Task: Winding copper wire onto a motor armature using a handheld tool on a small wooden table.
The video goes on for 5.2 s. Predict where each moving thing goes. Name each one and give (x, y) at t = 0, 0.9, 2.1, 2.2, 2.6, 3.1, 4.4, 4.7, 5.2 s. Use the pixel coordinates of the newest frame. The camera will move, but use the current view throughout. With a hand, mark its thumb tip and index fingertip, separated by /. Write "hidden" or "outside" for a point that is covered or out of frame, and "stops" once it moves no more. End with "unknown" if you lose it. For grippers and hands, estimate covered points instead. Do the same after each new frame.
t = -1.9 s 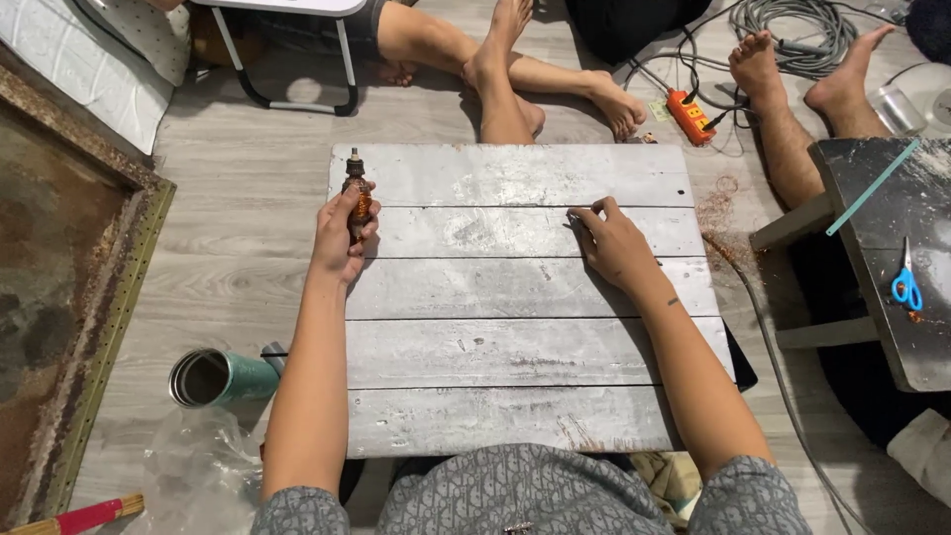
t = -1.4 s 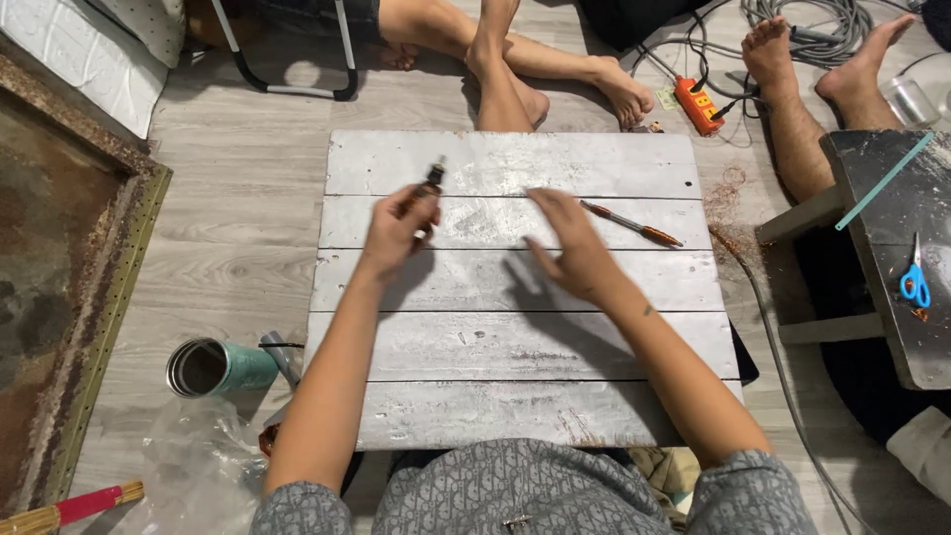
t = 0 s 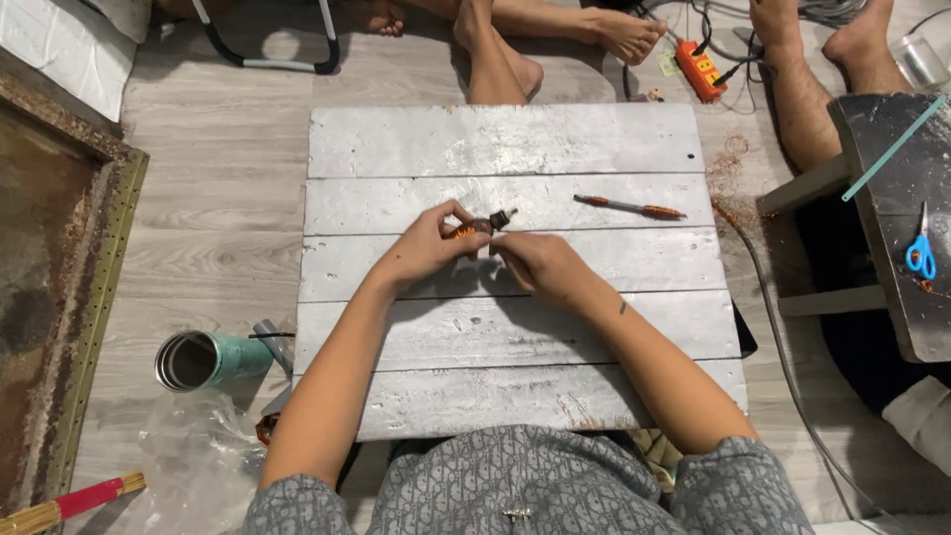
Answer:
copper-wound motor armature: (470, 230) (471, 241) (484, 241) (484, 235) (484, 171) (464, 90) (492, 199) (482, 218) (485, 213)
left hand: (489, 240)/(476, 226) (490, 250)/(479, 241) (502, 257)/(495, 248) (501, 249)/(494, 241) (508, 192)/(493, 172) (488, 107)/(467, 99) (499, 217)/(496, 203) (502, 233)/(489, 214) (501, 226)/(497, 226)
right hand: (500, 248)/(495, 253) (505, 264)/(504, 269) (508, 245)/(502, 238) (510, 232)/(506, 228) (532, 151)/(530, 148) (516, 135)/(509, 139) (514, 160)/(508, 168) (501, 211)/(506, 216) (489, 222)/(506, 221)

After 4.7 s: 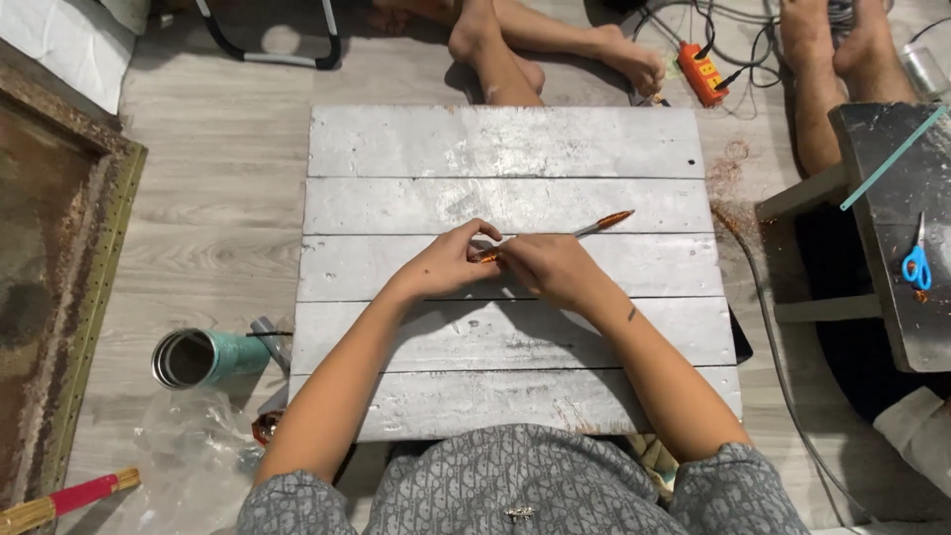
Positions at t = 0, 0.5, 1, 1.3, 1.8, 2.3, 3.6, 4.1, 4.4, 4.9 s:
copper-wound motor armature: (489, 257) (491, 251) (484, 220) (476, 191) (484, 148) (489, 145) (497, 113) stops
small whitewashed wooden plank table: (508, 266) (508, 266) (508, 266) (508, 266) (508, 266) (508, 266) (489, 215) (494, 151) (504, 133) (507, 115)
left hand: (508, 270)/(495, 242) (507, 263)/(503, 253) (497, 231)/(497, 225) (489, 205)/(480, 183) (489, 168)/(481, 140) (480, 164)/(477, 137) (353, 188)/(320, 160) (348, 171)/(315, 147) (352, 173)/(323, 149) (350, 156)/(328, 131)
right hand: (507, 256)/(511, 261) (495, 260)/(511, 256) (510, 244)/(506, 240) (512, 223)/(506, 222) (507, 129)/(491, 126) (499, 125)/(494, 121) (666, 193)/(684, 164) (677, 179)/(696, 156) (673, 183)/(693, 158) (666, 179)/(685, 152)

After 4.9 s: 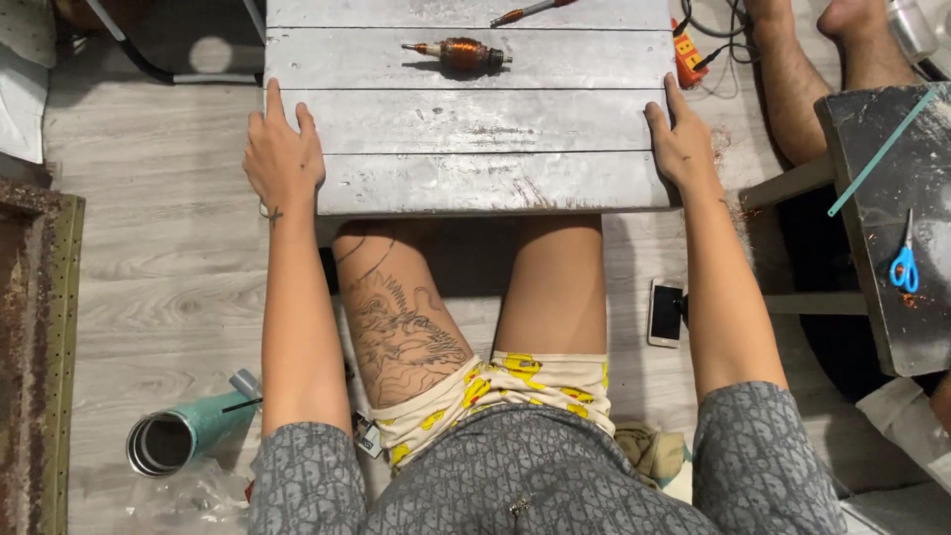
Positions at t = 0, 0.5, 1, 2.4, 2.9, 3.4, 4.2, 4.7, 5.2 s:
copper-wound motor armature: (461, 53) (461, 53) (461, 53) (461, 53) (461, 53) (461, 53) (461, 53) (461, 53) (472, 173)
small whitewashed wooden plank table: (473, 58) (466, 52) (463, 40) (469, 16) (469, 16) (469, 16) (481, 101) (477, 146) (483, 139)
left hand: (299, 110)/(271, 83) (291, 102)/(264, 72) (298, 100)/(258, 66) unknown
right hand: (651, 110)/(669, 78) (648, 107)/(666, 76) (650, 78)/(667, 41) unknown

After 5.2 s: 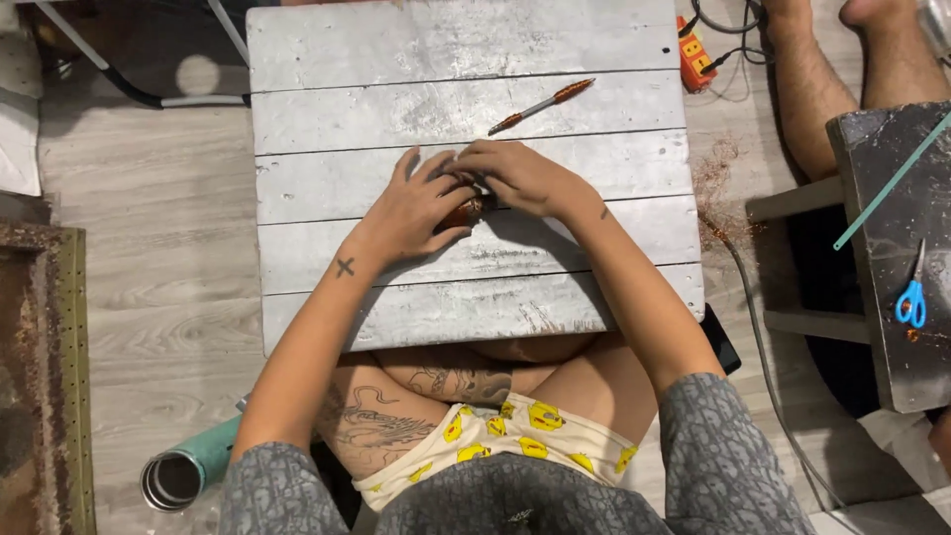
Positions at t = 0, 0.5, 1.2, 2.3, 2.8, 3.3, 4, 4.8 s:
copper-wound motor armature: (462, 211) (465, 208) (460, 207) (449, 202) (450, 203) (440, 190) (426, 167) (443, 116)
left hand: (469, 230)/(469, 192) (470, 219)/(472, 188) (466, 223)/(468, 188) (458, 219)/(462, 181) (454, 222)/(458, 189) (457, 213)/(452, 176) (428, 184)/(444, 143) (433, 111)/(449, 114)
right hand: (494, 175)/(453, 168) (472, 167)/(447, 149) (595, 92)/(572, 91) (466, 207)/(460, 156) (454, 181)/(457, 184) (462, 224)/(458, 230) (473, 186)/(461, 197) (492, 172)/(473, 188)

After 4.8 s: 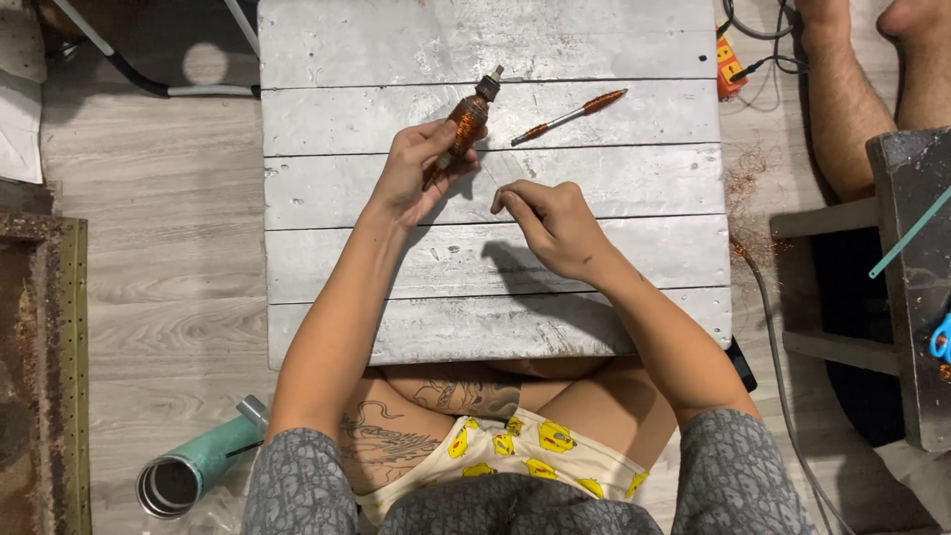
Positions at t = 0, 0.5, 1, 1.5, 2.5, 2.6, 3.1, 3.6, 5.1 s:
copper-wound motor armature: (464, 126) (444, 137) (508, 221) (470, 142) (491, 173) (491, 163) (490, 212) (460, 112) (494, 153)
left hand: (455, 122)/(470, 125) (424, 126)/(455, 130) (506, 232)/(509, 210) (467, 144)/(471, 132) (483, 178)/(475, 163) (483, 166)/(477, 156) (488, 214)/(489, 195) (449, 108)/(448, 108) (501, 169)/(499, 145)
right hand: (514, 191)/(493, 206) (515, 201)/(510, 232) (528, 189)/(537, 207) (502, 193)/(493, 215) (511, 226)/(499, 244) (507, 214)/(497, 229) (515, 150)/(524, 167) (500, 173)/(512, 185) (526, 155)/(527, 163)

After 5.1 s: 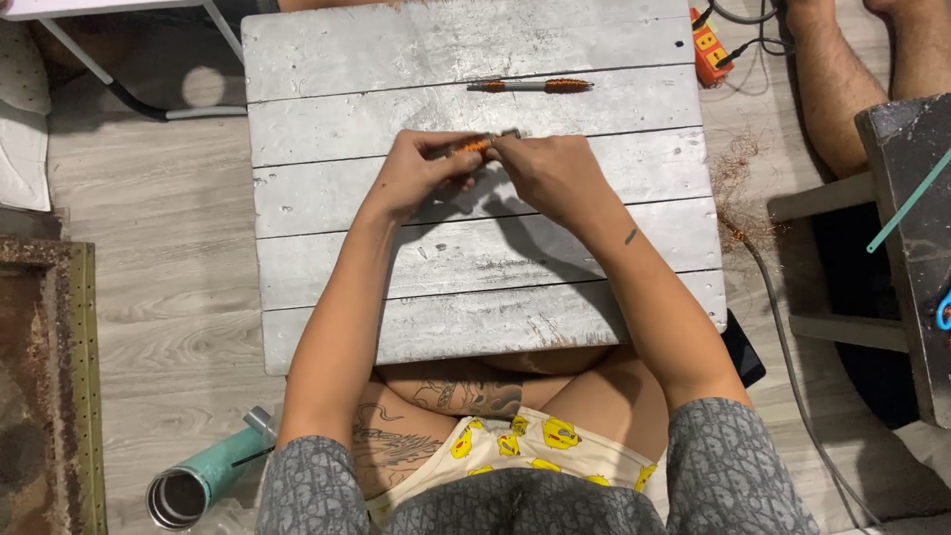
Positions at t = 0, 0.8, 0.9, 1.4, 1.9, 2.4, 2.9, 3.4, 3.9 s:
copper-wound motor armature: (473, 147) (454, 157) (462, 184) (464, 150) (449, 113) (460, 203) (457, 159) (451, 125) (449, 124)
left hand: (480, 162)/(477, 140) (451, 154)/(463, 137) (462, 189)/(473, 166) (480, 170)/(475, 138) (442, 122)/(447, 97) (462, 207)/(466, 185) (463, 176)/(465, 144) (467, 135)/(450, 105) (466, 137)/(450, 110)
right hand: (502, 146)/(504, 155) (497, 162)/(505, 173) (498, 155)/(505, 164) (495, 155)/(499, 155) (483, 163)/(470, 157) (491, 160)/(484, 166) (487, 163)/(477, 152) (482, 144)/(463, 134) (473, 161)/(465, 147)

